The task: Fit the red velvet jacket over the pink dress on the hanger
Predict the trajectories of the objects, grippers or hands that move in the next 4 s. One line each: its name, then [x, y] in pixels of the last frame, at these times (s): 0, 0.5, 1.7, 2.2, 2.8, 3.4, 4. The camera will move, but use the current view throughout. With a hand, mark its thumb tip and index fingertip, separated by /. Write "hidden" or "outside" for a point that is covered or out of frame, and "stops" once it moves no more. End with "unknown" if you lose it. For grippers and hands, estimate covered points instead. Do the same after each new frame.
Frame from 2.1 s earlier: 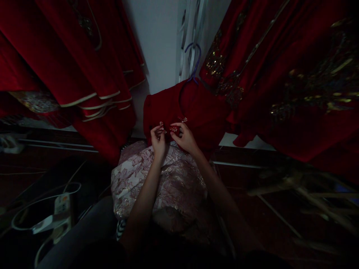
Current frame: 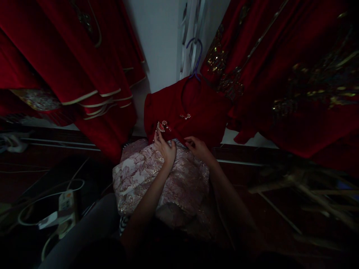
left hand: [172, 141]/[162, 131] [173, 142]/[156, 131] [160, 139]/[159, 138] [180, 148]/[182, 145] [174, 144]/[171, 137] [172, 143]/[171, 141] [170, 142]/[169, 139]
right hand: [187, 144]/[184, 140] [190, 139]/[191, 137] [195, 135]/[195, 133] [193, 137]/[193, 134] [186, 143]/[186, 138] [174, 142]/[173, 140] [174, 139]/[172, 137]

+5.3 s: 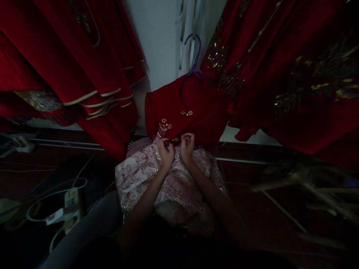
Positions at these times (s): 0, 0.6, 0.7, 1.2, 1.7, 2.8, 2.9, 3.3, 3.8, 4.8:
left hand: [170, 144]/[169, 140] [173, 142]/[170, 140] [173, 142]/[170, 140] [173, 142]/[171, 140] [174, 142]/[172, 141] [168, 125]/[169, 124] [168, 125]/[169, 125] [167, 126]/[168, 126] [172, 124]/[174, 126] [187, 116]/[186, 113]

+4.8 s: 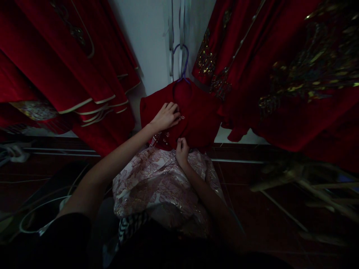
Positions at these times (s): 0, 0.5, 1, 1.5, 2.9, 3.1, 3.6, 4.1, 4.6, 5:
red velvet jacket: [182, 117] [181, 113] [176, 101] [177, 99] [145, 134] stops
pink brocade dress: [165, 181] [165, 181] [165, 181] [165, 181] [169, 167] [168, 170] [170, 173] [169, 174] [169, 172] [168, 170]
left hand: [180, 120]/[179, 117] [176, 116]/[179, 117] [157, 108]/[151, 94] [141, 100]/[142, 95] [143, 111]/[136, 118] [150, 122]/[145, 126] [187, 129]/[186, 128] [176, 132]/[176, 130] [191, 126]/[190, 129] [158, 105]/[158, 108]
right hand: [180, 139]/[178, 144] [190, 122]/[186, 124] [193, 107]/[203, 101] [213, 105]/[214, 104] [232, 100]/[229, 104] [223, 115]/[222, 118] [221, 114]/[220, 116] [238, 112]/[235, 115] [220, 94]/[219, 97] [221, 92]/[219, 93]

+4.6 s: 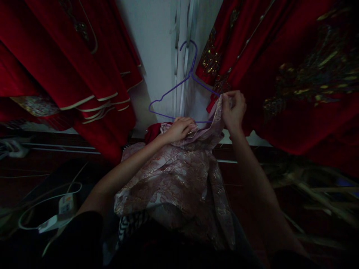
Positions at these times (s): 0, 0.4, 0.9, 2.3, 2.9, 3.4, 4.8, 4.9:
red velvet jacket: [153, 132] [153, 132] [153, 132] [153, 132] [152, 134] [150, 131] [151, 117] [151, 115]
pink brocade dress: [174, 173] [175, 171] [174, 171] [173, 169] [173, 166] [173, 161] [169, 170] [169, 170]
left hand: [195, 127]/[193, 129] [162, 104]/[161, 107] [142, 110]/[144, 114] [155, 96]/[155, 99] [154, 129]/[154, 125] [150, 122]/[150, 121] [168, 95]/[166, 93] [168, 95]/[165, 93]
right hand: [225, 95]/[224, 98] [226, 93]/[224, 94] [226, 94]/[224, 94] [221, 96]/[220, 96] [222, 96]/[220, 97] [221, 96]/[219, 96] [182, 109]/[182, 112] [179, 113]/[176, 115]

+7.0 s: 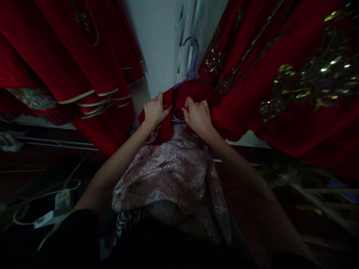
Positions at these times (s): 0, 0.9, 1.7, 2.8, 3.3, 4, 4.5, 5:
red velvet jacket: [179, 106] [181, 109] [181, 110] [182, 110] [181, 110] [182, 110] [183, 112] [185, 113]
left hand: [171, 104]/[165, 98] [183, 121]/[184, 114] [181, 123]/[181, 121] [187, 124]/[185, 123] [186, 123]/[186, 124] [187, 120]/[187, 120] [200, 143]/[195, 131] [207, 134]/[205, 135]
right hand: [184, 106]/[185, 104] [188, 116]/[190, 115] [187, 126]/[187, 120] [190, 121]/[189, 113] [190, 122]/[189, 113] [187, 133]/[194, 112] [206, 134]/[209, 124] [215, 125]/[217, 116]

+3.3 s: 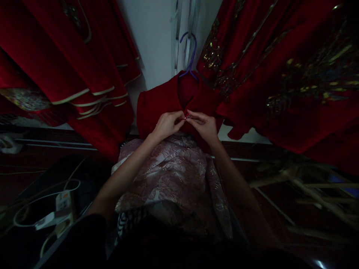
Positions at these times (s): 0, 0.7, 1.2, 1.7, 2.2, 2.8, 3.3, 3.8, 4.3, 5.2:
left hand: [184, 122]/[185, 122] [186, 118]/[186, 118] [199, 142]/[194, 129] [206, 132]/[204, 133] [183, 127]/[181, 126] [170, 131]/[162, 123] [162, 125]/[160, 122] stops
right hand: [188, 120]/[188, 111] [186, 132]/[193, 109] [205, 132]/[209, 121] [215, 122]/[217, 113] [210, 127]/[208, 125] [182, 143]/[186, 136] [170, 131]/[175, 124] [162, 125]/[165, 120] [164, 123]/[165, 122] [165, 121]/[164, 120]

